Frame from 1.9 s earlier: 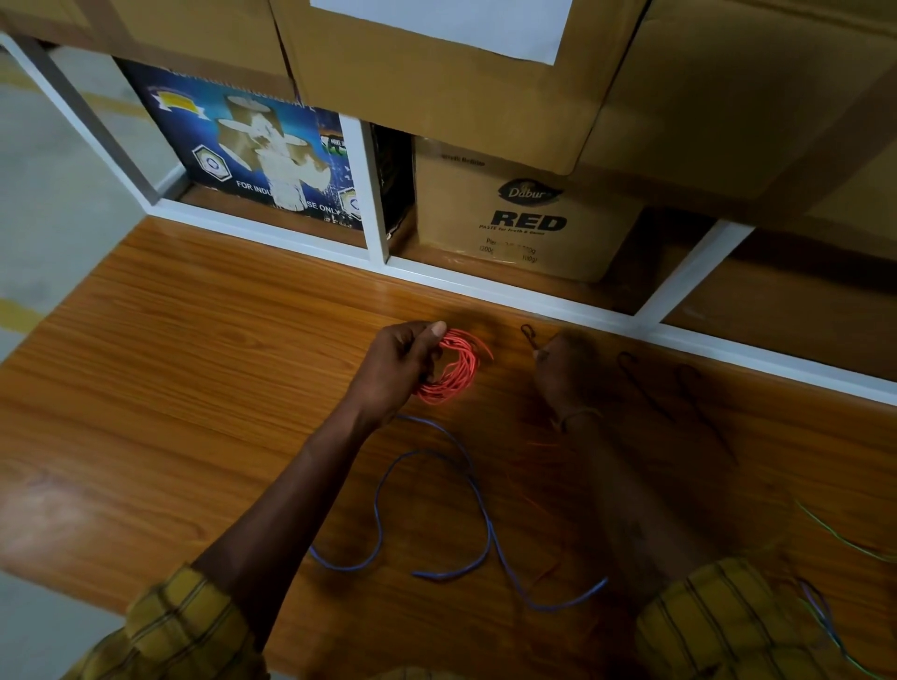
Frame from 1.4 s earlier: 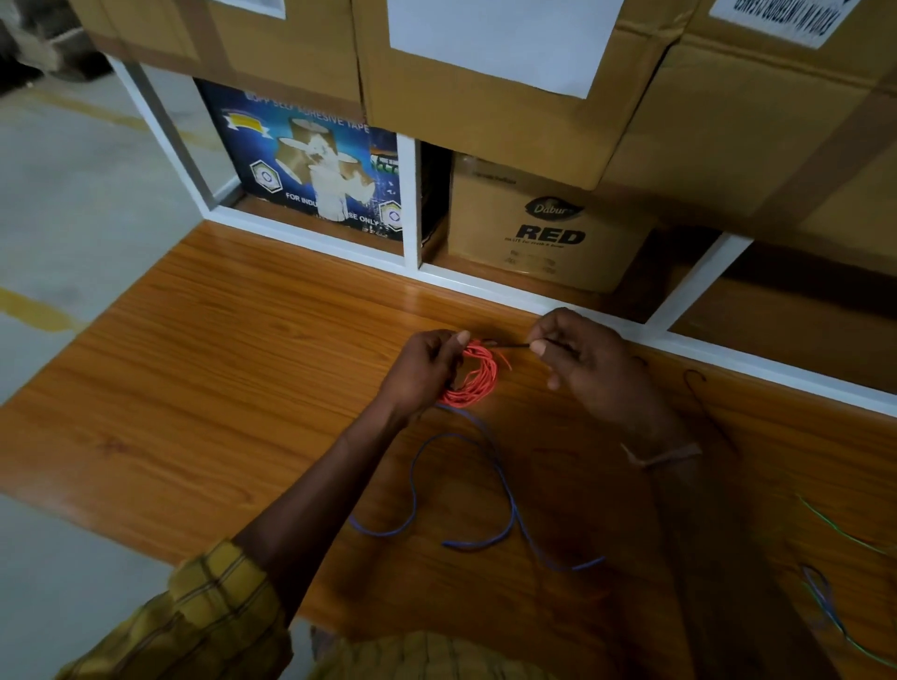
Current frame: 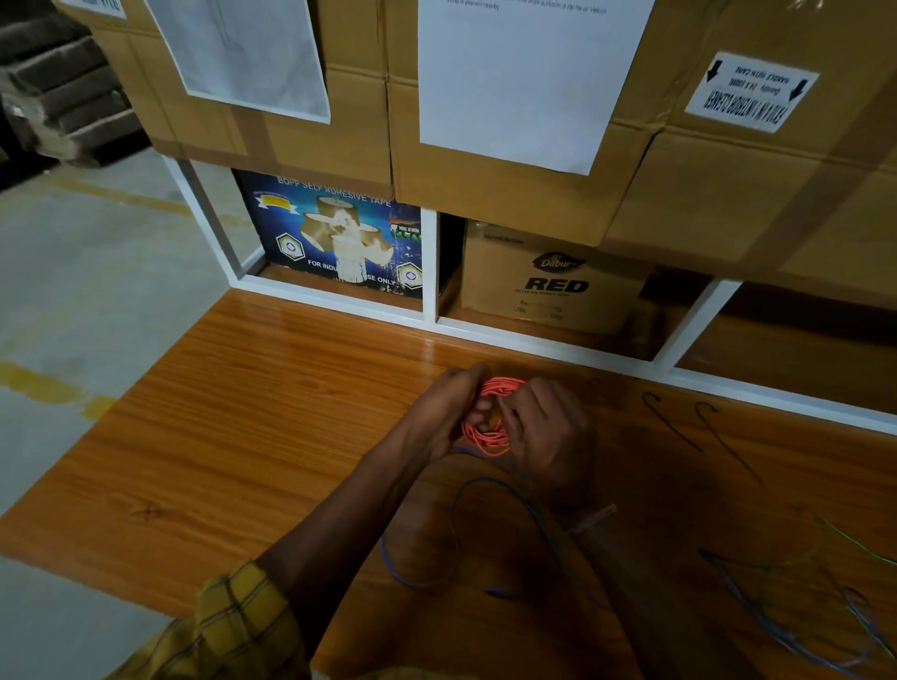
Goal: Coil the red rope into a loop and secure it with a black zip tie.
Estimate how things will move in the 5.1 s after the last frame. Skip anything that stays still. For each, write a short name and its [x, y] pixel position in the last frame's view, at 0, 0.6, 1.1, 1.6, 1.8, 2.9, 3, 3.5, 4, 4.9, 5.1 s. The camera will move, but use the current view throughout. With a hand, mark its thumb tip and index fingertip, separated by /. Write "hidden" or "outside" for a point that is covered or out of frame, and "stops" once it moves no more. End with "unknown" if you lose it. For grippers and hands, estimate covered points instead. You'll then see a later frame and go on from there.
black zip tie: hidden [514, 392] [514, 394] [528, 391] [526, 395] [519, 406] [520, 407] [522, 404] [529, 396] [511, 375] [517, 369]
left hand: [487, 376]/[491, 392] [477, 378]/[496, 392] [475, 371]/[494, 389] [487, 361]/[493, 373] [488, 359]/[489, 370] [497, 371]/[492, 391] [493, 374]/[492, 395] [476, 395]/[496, 392] [491, 382]/[494, 385] [502, 366]/[499, 381] [506, 367]/[510, 378]

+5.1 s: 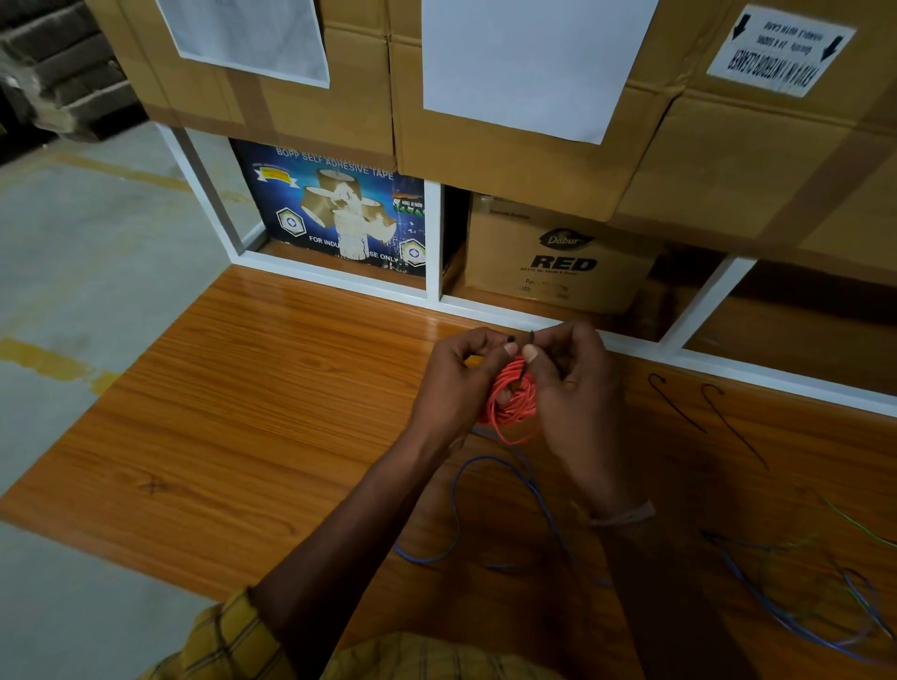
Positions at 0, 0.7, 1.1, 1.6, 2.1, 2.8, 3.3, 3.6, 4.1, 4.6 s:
red rope coil: [512, 394] [513, 373] [517, 369] [517, 369] [510, 372] [502, 375] [492, 386] [481, 393] [478, 401] [469, 399]
black zip tie: [521, 348] [518, 323] [516, 314] [513, 316] [515, 329] [508, 329] [511, 349] [501, 359] [495, 363] [491, 342]
left hand: [510, 345]/[514, 357] [498, 326]/[497, 325] [502, 320]/[500, 324] [502, 321]/[499, 323] [503, 331]/[503, 330] [497, 330]/[495, 328] [497, 344]/[498, 338] [487, 353]/[490, 349] [479, 345]/[490, 352] [474, 362]/[470, 360]
right hand: [530, 350]/[537, 348] [536, 327]/[537, 324] [532, 316]/[531, 316] [530, 317]/[530, 316] [535, 331]/[531, 329] [522, 349]/[544, 331] [531, 342]/[535, 330] [516, 339]/[505, 323] [506, 345]/[509, 344] [510, 320]/[516, 324]

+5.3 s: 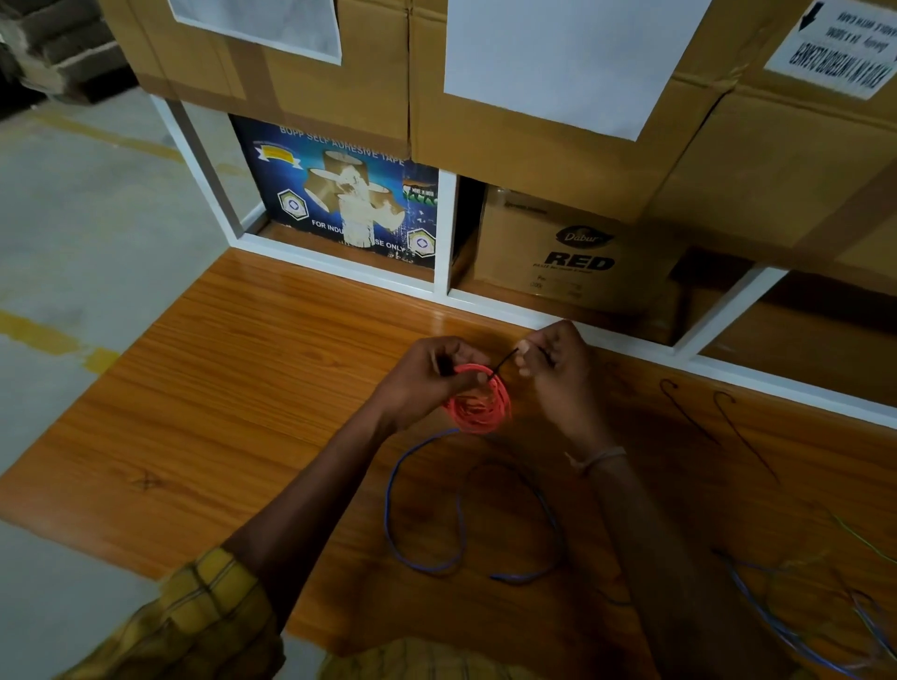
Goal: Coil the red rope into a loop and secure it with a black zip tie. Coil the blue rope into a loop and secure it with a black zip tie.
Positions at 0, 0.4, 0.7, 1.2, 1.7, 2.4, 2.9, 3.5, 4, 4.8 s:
red rope coil: [478, 400] [479, 353] [483, 339] stops
black zip tie: [503, 362] [489, 328] [495, 328] [504, 328] stops
blue rope: [469, 502] [469, 502] [469, 502] [489, 503] [503, 508] [472, 479] [454, 469] [412, 481] [371, 457] [438, 440]
left hand: [481, 377]/[482, 365] [469, 326]/[469, 327] [461, 326]/[457, 323] [476, 461]/[479, 443] [480, 492]/[477, 472] [468, 407]/[475, 436] [485, 426]/[469, 440] [440, 395]/[434, 413] [409, 361]/[411, 373] [418, 380]/[419, 420]
right hand: [523, 344]/[532, 347] [494, 341]/[495, 342] [503, 324]/[495, 328] [540, 436]/[538, 432] [564, 542]/[569, 533] [540, 437]/[537, 434] [501, 400]/[514, 400] [468, 393]/[444, 382] [410, 538]/[401, 525] [458, 405]/[458, 423]

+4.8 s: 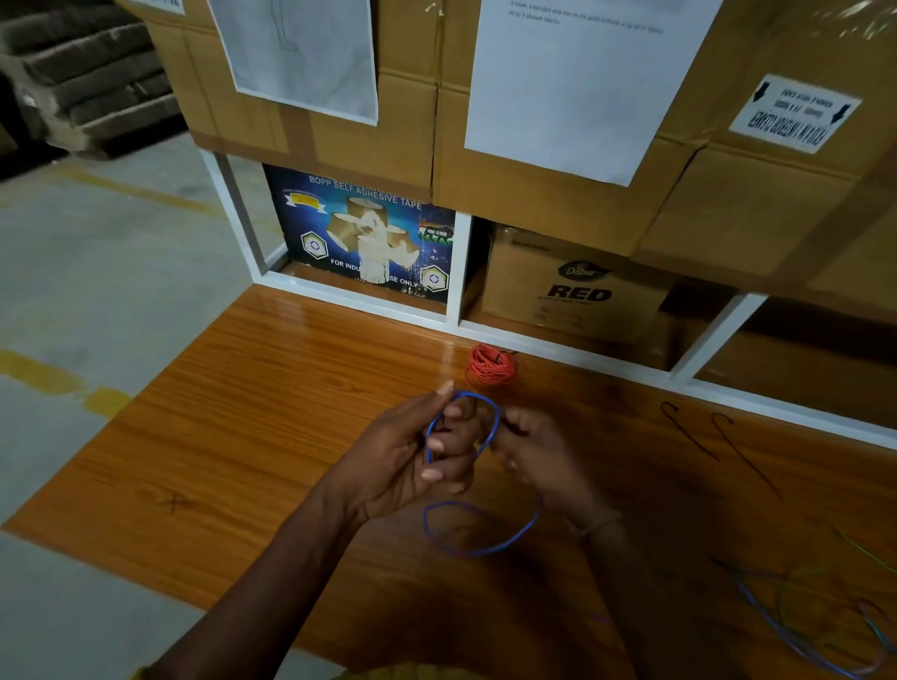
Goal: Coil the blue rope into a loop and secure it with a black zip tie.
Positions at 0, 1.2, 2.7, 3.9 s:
blue rope: [469, 442] [489, 415] [601, 451] [601, 436]
left hand: [453, 385]/[457, 418] [470, 420]/[476, 451] [625, 438]/[661, 459] [610, 424]/[649, 444]
right hand: [482, 415]/[482, 433] [554, 369]/[526, 377] [615, 435]/[603, 454] [641, 428]/[636, 464]

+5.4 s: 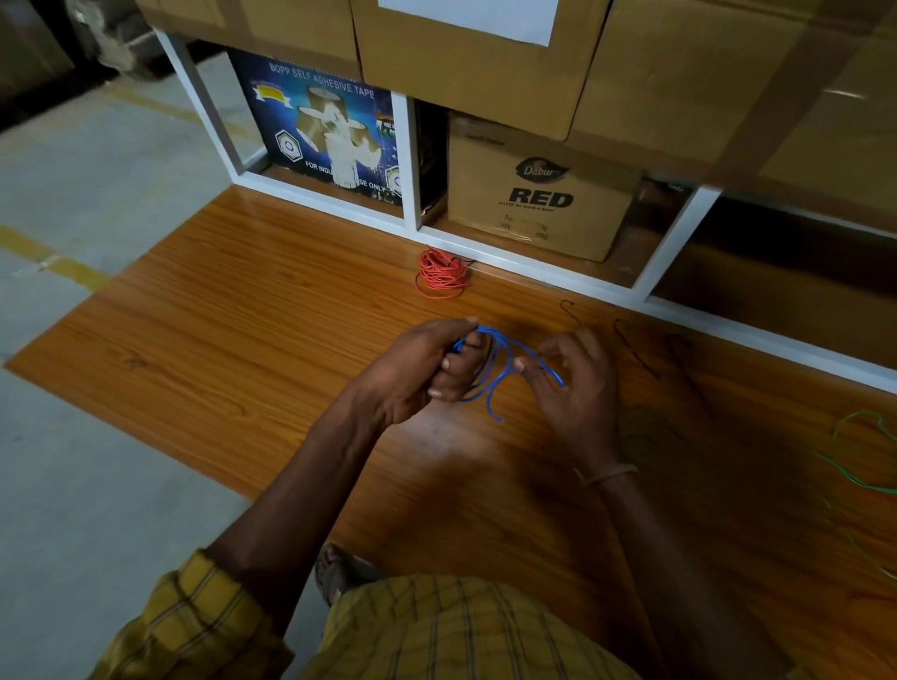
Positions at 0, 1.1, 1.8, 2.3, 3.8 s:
blue rope: [491, 362] [471, 338] [487, 351] [473, 352] [456, 323]
thin loose red string: hidden [496, 347] [524, 356] [521, 383] [446, 439]
left hand: [475, 324]/[471, 346] [436, 295]/[436, 316] [461, 316]/[459, 335] [440, 313]/[436, 332] [412, 259]/[418, 276]
right hand: [525, 359]/[542, 358] [563, 400]/[572, 408] [528, 376]/[524, 356] [584, 374]/[583, 376] [496, 328]/[493, 344]

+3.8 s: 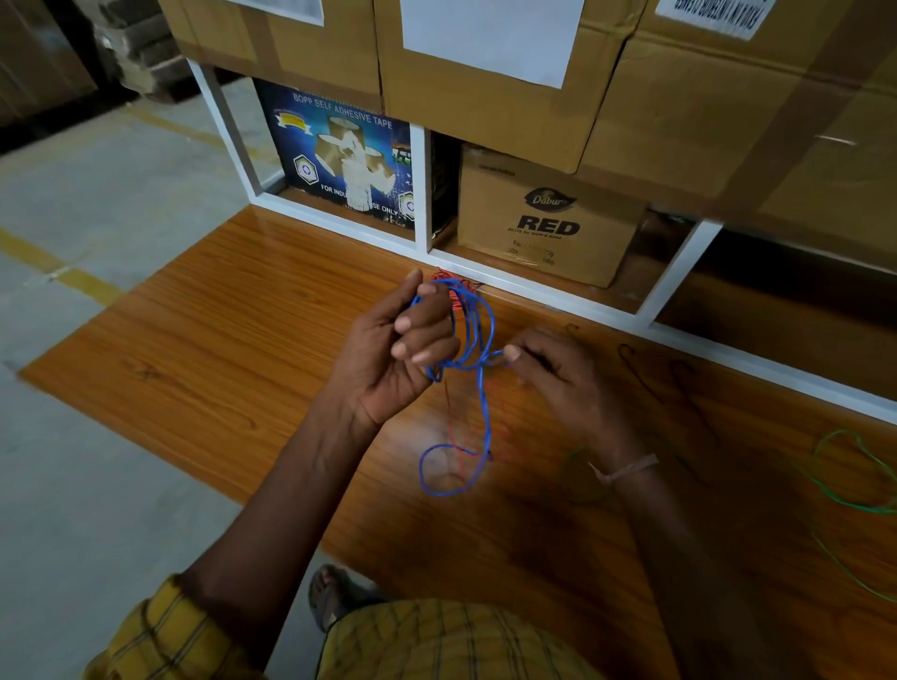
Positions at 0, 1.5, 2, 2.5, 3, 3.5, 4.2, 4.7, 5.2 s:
blue rope: [471, 344] [461, 329] [462, 348] [487, 322] [394, 259] [447, 346] [437, 325] [447, 347] [485, 361]
left hand: [431, 281]/[438, 297] [471, 360]/[463, 376] [482, 377]/[486, 410] [459, 309]/[496, 355] [417, 257]/[447, 258] [459, 351]/[444, 386] [397, 272]/[417, 272] [454, 332]/[462, 367] [456, 324]/[489, 348]
right hand: [509, 350]/[506, 364] [615, 264]/[571, 263] [573, 267]/[546, 261] [508, 348]/[522, 333] [500, 381]/[521, 387] [544, 334]/[561, 339] [508, 355]/[500, 368] [506, 334]/[508, 344] [512, 344]/[508, 344]

